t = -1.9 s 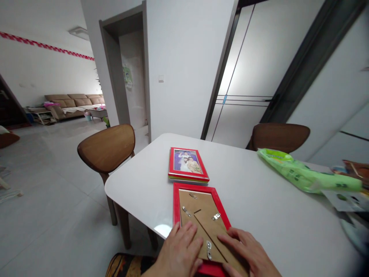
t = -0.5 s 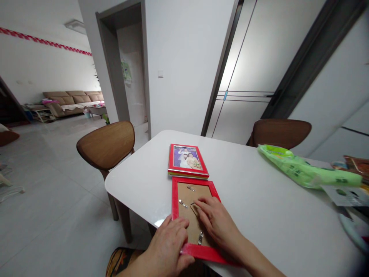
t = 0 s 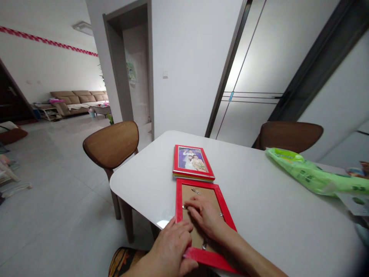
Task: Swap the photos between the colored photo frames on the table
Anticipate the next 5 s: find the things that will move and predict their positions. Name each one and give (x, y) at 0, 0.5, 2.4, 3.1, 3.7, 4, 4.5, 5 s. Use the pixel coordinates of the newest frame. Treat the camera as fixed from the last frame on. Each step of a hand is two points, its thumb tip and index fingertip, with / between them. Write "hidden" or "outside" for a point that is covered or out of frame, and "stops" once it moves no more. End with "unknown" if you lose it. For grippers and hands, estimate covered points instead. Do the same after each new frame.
red frame with red-dress couple photo: (202, 219) (201, 219) (294, 232) (291, 219) (280, 220) stops
red photo frame: (193, 161) (193, 161) (193, 161) (193, 161) (191, 165) (200, 196) (195, 222) (194, 223)
purple wedding photo with cream backing sheet: (193, 160) (193, 160) (193, 160) (193, 160) (191, 163) (202, 194) hidden hidden
left hand: (196, 270)/(193, 249) (196, 273)/(193, 246) outside/(248, 247) (246, 229)/(247, 211) (186, 182)/(184, 181) (193, 200)/(193, 188) (227, 274)/(233, 269) (200, 256)/(204, 232)
right hand: (191, 204)/(186, 204) (197, 186)/(198, 191) (250, 227)/(242, 222) (304, 213)/(305, 212) (191, 183)/(186, 177) (207, 189)/(206, 175) (216, 215)/(221, 195) (215, 219)/(208, 207)

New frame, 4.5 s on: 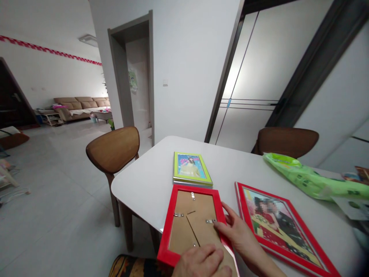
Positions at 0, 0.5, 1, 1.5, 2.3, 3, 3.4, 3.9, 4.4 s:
red photo frame: (195, 225) (194, 225) (195, 224) (195, 225) (196, 227) (203, 238) (200, 225) (206, 218) (200, 224)
brown backing board with stand: (195, 223) (193, 225) (194, 225) (194, 225) (195, 226) (183, 214) (151, 207) (148, 196) (148, 196)
purple wedding photo with cream backing sheet: hidden hidden hidden hidden hidden hidden (199, 224) (204, 215) (169, 212)
left hand: (226, 275)/(232, 270) (200, 258)/(204, 235) (172, 223)/(173, 203) (173, 223)/(174, 203) (173, 224)/(173, 204) (165, 201)/(166, 202) (138, 199)/(138, 198) (230, 264)/(225, 222) (154, 224)/(151, 203)
right hand: (215, 217)/(219, 198) (214, 223)/(208, 211) (191, 213)/(187, 210) (190, 198)/(189, 197) (195, 240)/(191, 231) (201, 211)/(198, 199) (220, 217)/(218, 200) (220, 200)/(221, 188) (220, 210)/(222, 198)

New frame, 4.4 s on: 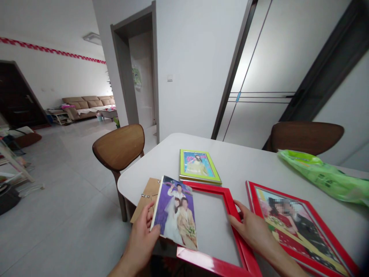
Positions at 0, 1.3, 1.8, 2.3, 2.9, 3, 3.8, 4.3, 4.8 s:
brown backing board with stand: (147, 202) (147, 202) (147, 202) (147, 202) (147, 202) (147, 202) (147, 202) (147, 202) (161, 193)
purple wedding photo with cream backing sheet: (176, 212) (179, 202) (206, 200) (212, 221) stops
right hand: (231, 211)/(233, 198) (198, 192)/(194, 184) (236, 200)/(231, 191) (231, 210)/(223, 199) (227, 210)/(216, 196) (225, 209)/(216, 195) (225, 207)/(215, 196) (215, 207)/(217, 195) (174, 213)/(172, 197)

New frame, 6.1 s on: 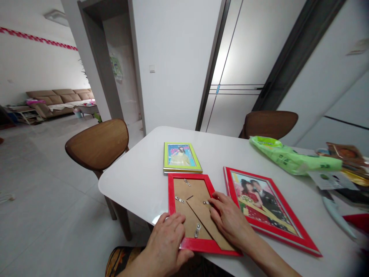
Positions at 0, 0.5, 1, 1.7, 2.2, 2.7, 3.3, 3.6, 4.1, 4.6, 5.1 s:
red photo frame: (197, 209) (196, 209) (196, 211) (196, 211) (205, 206) (273, 193) (270, 201) (265, 201) stops
brown backing board with stand: (196, 208) (195, 207) (196, 209) (195, 210) (204, 205) hidden hidden hidden hidden hidden hidden
purple wedding photo with cream backing sheet: hidden hidden hidden hidden hidden (276, 192) (269, 200) (265, 200) stops
lime green photo frame: (181, 155) (181, 155) (181, 155) (181, 155) (181, 155) (181, 155) (181, 155) (182, 157) (191, 175) (186, 213) (183, 213)
blue photo of woman in gown: (181, 155) (181, 155) (181, 155) (181, 155) (181, 155) (181, 155) (181, 155) (181, 157) (189, 174) hidden hidden
left hand: (194, 256)/(188, 232) (190, 257)/(187, 235) (188, 260)/(185, 236) (190, 263)/(185, 234) (210, 254)/(204, 236) (282, 227)/(257, 201) (200, 189)/(199, 176) (175, 183)/(179, 174) (192, 184)/(183, 167) (170, 211)/(167, 191) (162, 213)/(157, 191)
right hand: (212, 207)/(207, 201) (204, 243)/(192, 238) (181, 203)/(175, 204) (187, 179)/(189, 183) (240, 193)/(230, 189) (290, 191)/(287, 180) (280, 184)/(280, 182) (201, 169)/(203, 165) (209, 179)/(208, 168) (166, 261)/(157, 246) (191, 219)/(184, 209)

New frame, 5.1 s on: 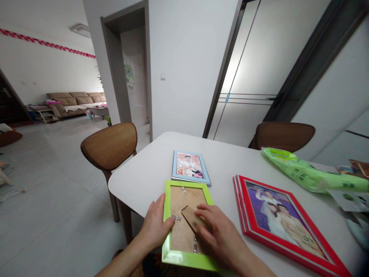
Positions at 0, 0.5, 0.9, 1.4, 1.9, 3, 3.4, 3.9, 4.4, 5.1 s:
lime green photo frame: (190, 219) (193, 220) (193, 218) (191, 218) (191, 218) (191, 220) (197, 226) (197, 219) (199, 216) (197, 221)
brown backing board with stand: (190, 218) (191, 217) (190, 216) (184, 216) (187, 217) (187, 222) (187, 216) (140, 204) (133, 205) (133, 205)
blue photo of woman in gown: hidden hidden hidden hidden hidden hidden hidden (196, 217) (197, 208) (166, 213)
left hand: (170, 217)/(165, 194) (170, 224)/(166, 196) (169, 222)/(168, 199) (168, 223)/(167, 199) (168, 225)/(167, 200) (170, 223)/(167, 199) (176, 212)/(172, 197) (132, 199)/(133, 198) (224, 262)/(213, 215) (146, 225)/(149, 206)
right hand: (200, 226)/(192, 216) (199, 209)/(195, 204) (174, 210)/(173, 214) (198, 243)/(190, 246) (198, 244)/(185, 244) (186, 199)/(186, 191) (194, 211)/(189, 201) (214, 210)/(212, 195) (213, 200)/(217, 185) (202, 205)/(201, 194)

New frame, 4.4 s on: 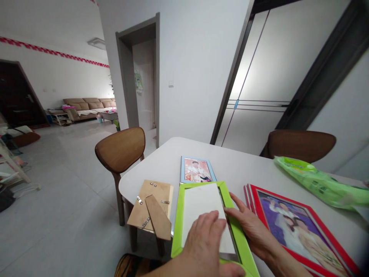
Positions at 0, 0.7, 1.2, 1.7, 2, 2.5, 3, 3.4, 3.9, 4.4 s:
brown backing board with stand: (152, 206) (152, 206) (152, 206) (152, 206) (151, 204) (147, 205) (142, 194) (138, 183) (161, 200) (184, 196)
blue photo of woman in gown: (206, 215) (175, 218) (178, 210) (210, 219) (210, 225) (211, 227) (209, 226) (210, 225) (210, 225) hidden
cream paper insert with small picture: (171, 202) (171, 202) (171, 202) (171, 202) (171, 202) (171, 202) (171, 202) (153, 205) (214, 226) (211, 223)
left hand: (236, 272)/(224, 223) (156, 228)/(159, 209) (189, 250)/(191, 213) (192, 221)/(182, 198) (158, 245)/(167, 218) (151, 219)/(160, 206) (130, 187)/(133, 180) (121, 178)/(123, 171) (160, 201)/(166, 193) (187, 216)/(198, 200)
right hand: (224, 207)/(227, 192) (212, 212)/(211, 201) (190, 199)/(185, 194) (218, 209)/(214, 197) (218, 211)/(211, 198) (215, 207)/(212, 199) (204, 212)/(205, 204) (159, 221)/(152, 222) (244, 249)/(229, 238) (229, 253)/(217, 225)

